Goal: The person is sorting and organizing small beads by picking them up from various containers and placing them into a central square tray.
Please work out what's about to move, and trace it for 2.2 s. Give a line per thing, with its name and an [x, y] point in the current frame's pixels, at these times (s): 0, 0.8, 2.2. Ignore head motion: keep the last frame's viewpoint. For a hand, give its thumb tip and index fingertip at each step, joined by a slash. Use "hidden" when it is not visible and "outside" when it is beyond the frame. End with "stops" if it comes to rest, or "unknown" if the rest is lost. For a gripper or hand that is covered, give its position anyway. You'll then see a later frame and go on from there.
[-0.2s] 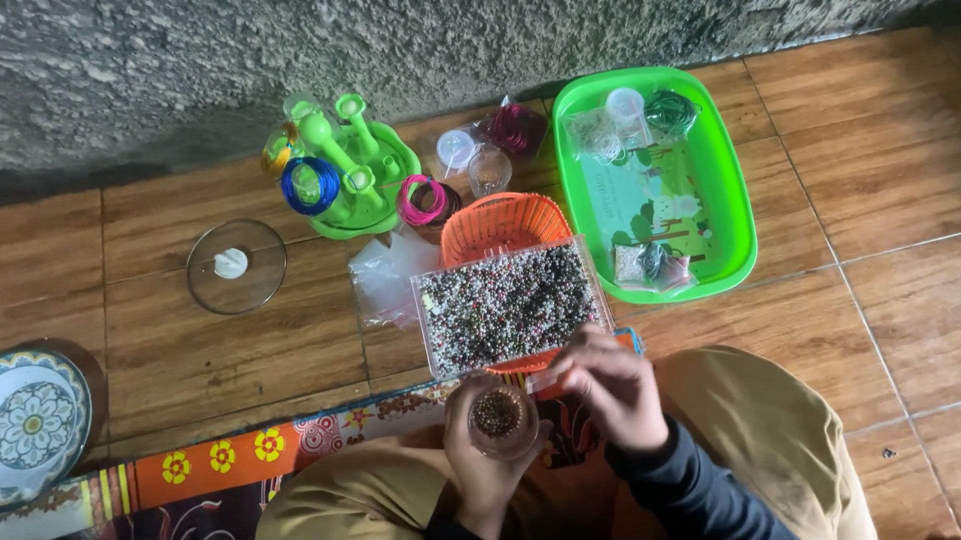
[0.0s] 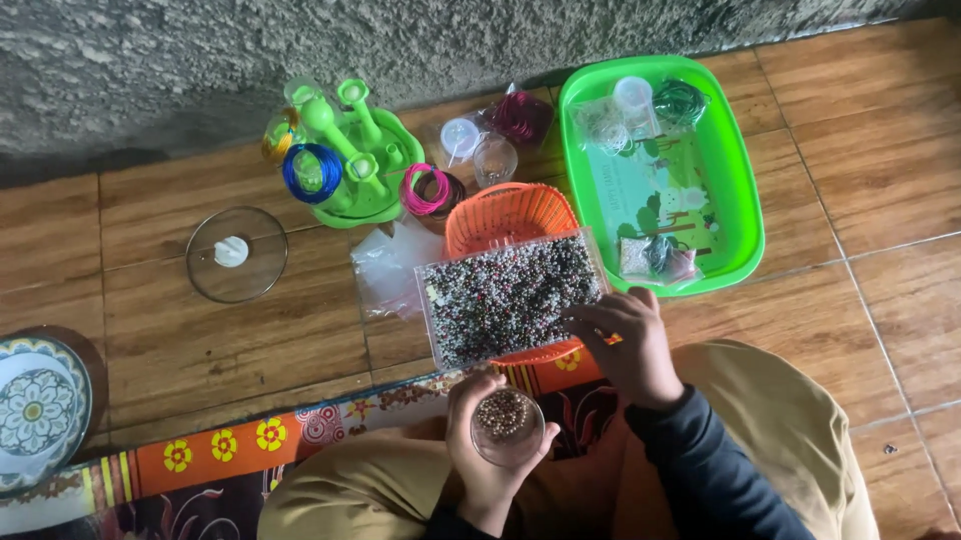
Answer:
small clear plastic cup of gold beads: [506, 424] [545, 417] [499, 400]
left hand: [553, 422]/[496, 379] [566, 427]/[540, 378] [546, 399]/[491, 365]
right hand: [573, 333]/[565, 319] [544, 317]/[542, 315] [539, 398]/[536, 391]

